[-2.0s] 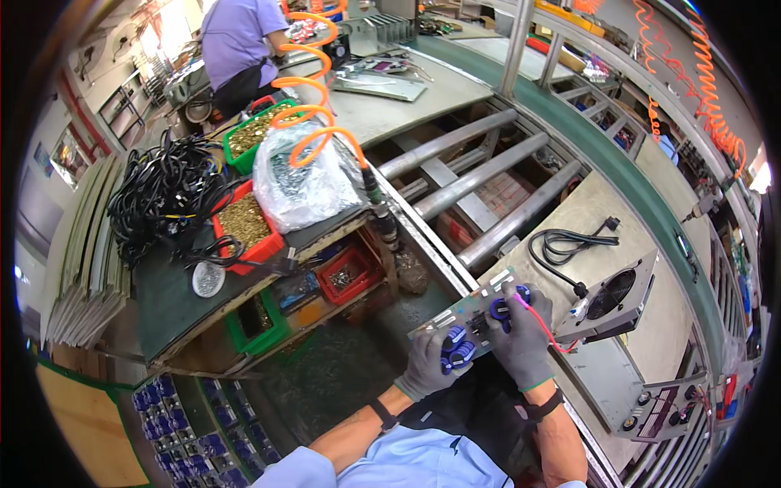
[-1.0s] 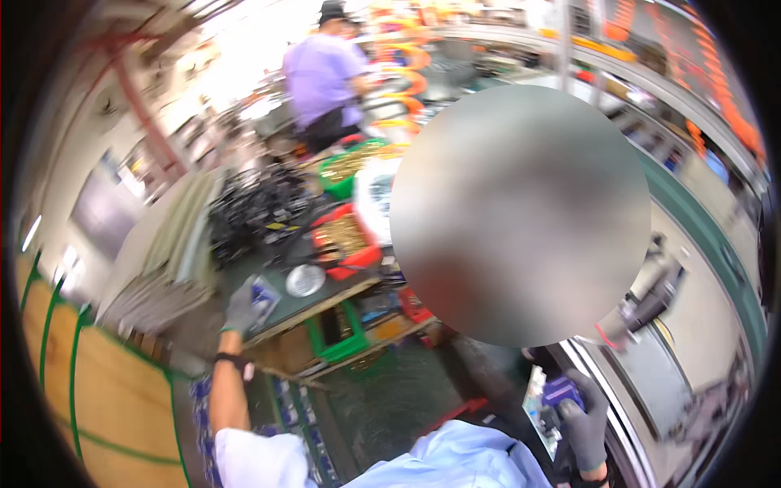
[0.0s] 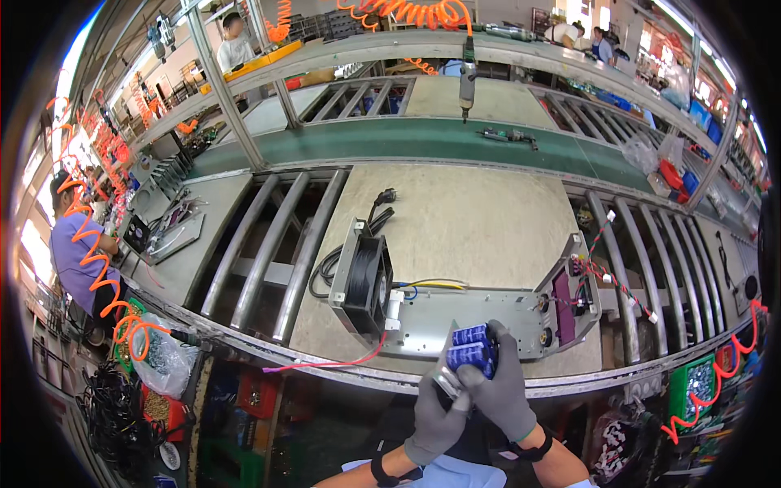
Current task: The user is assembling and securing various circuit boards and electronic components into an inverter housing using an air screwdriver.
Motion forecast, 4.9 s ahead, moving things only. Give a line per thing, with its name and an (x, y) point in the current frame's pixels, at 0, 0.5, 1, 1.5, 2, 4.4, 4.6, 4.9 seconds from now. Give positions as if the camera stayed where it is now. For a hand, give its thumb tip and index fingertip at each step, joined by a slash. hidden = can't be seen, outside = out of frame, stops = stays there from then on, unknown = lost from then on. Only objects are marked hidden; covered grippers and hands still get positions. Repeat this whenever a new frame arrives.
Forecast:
circuit board with blue capacitors: (465, 356) (442, 319) (443, 316) (435, 314) (434, 317) (441, 313) stops
air screwdriver with orange coiled hose: (467, 81) (467, 81) (467, 81) (467, 81) (467, 81) hidden (457, 321) (491, 316)
left hand: (465, 391)/(445, 370) (419, 369)/(416, 350) (414, 367)/(411, 353) (410, 368)/(408, 353) (410, 366)/(409, 350) (303, 420)/(302, 412) (201, 460)/(185, 460) (186, 439)/(177, 440)
right hand: (453, 372)/(493, 327) (435, 325)/(447, 285) (437, 317)/(447, 282) (431, 317)/(434, 280) (433, 317)/(436, 284) unknown

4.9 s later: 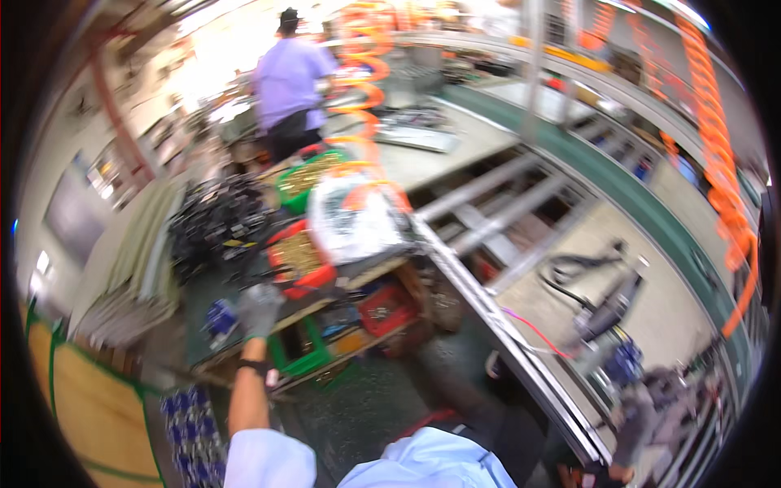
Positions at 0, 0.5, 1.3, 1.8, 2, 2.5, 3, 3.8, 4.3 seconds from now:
small round dish of screws: (275, 315) (306, 343) (590, 421) stops
air screwdriver with orange coiled hose: (669, 384) (660, 423) (647, 441) (649, 442) (651, 432) (655, 421) (646, 417) (683, 409) (679, 400)
left hand: (285, 296)/(271, 289) (338, 355)/(320, 334) (559, 439)/(584, 401) (562, 442)/(581, 410) stops
right hand: (640, 391)/(657, 376) (631, 412)/(644, 405) (627, 421)/(639, 415) (619, 422)/(640, 414) (623, 408)/(638, 400) (624, 399)/(637, 392) (613, 399)/(628, 390) (656, 393)/(674, 382) (650, 384)/(662, 378)

